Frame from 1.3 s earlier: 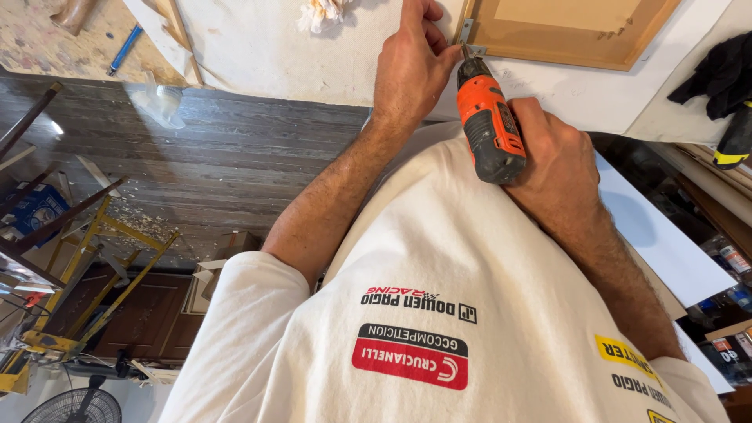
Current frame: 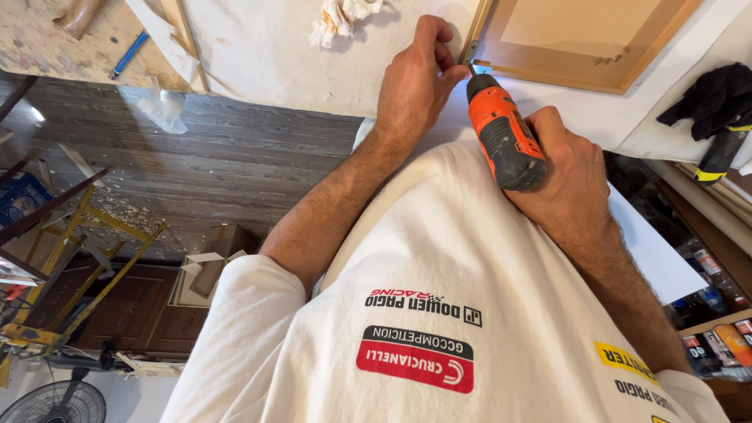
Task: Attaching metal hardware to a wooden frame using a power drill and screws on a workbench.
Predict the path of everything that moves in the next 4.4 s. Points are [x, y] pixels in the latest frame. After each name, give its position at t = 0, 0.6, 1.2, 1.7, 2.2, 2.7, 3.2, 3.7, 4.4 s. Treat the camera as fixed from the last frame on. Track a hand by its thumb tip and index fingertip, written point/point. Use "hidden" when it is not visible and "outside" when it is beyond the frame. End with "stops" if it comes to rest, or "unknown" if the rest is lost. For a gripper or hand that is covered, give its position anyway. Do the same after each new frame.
orange and black cordless drill: [504, 132] [501, 128] [537, 181] [565, 191] [566, 197] [567, 197] [578, 206] [567, 222] [560, 223]
small brass screw: hidden hidden hidden hidden hidden [544, 165] [527, 162] [509, 160] [487, 174]
left hand: [464, 75]/[446, 44] [463, 74]/[445, 46] [474, 84]/[468, 70] [538, 132]/[527, 141] [519, 147]/[537, 140] [531, 157]/[544, 164] [498, 144]/[489, 154] [507, 155]/[501, 162] [483, 167]/[478, 179]
right hand: [504, 144]/[536, 142] [498, 143]/[529, 131] [567, 162]/[554, 150] [599, 172]/[590, 162] [590, 184]/[580, 171] [578, 191]/[574, 179] [585, 196]/[583, 185] [571, 211]/[563, 200] [567, 214]/[557, 203]

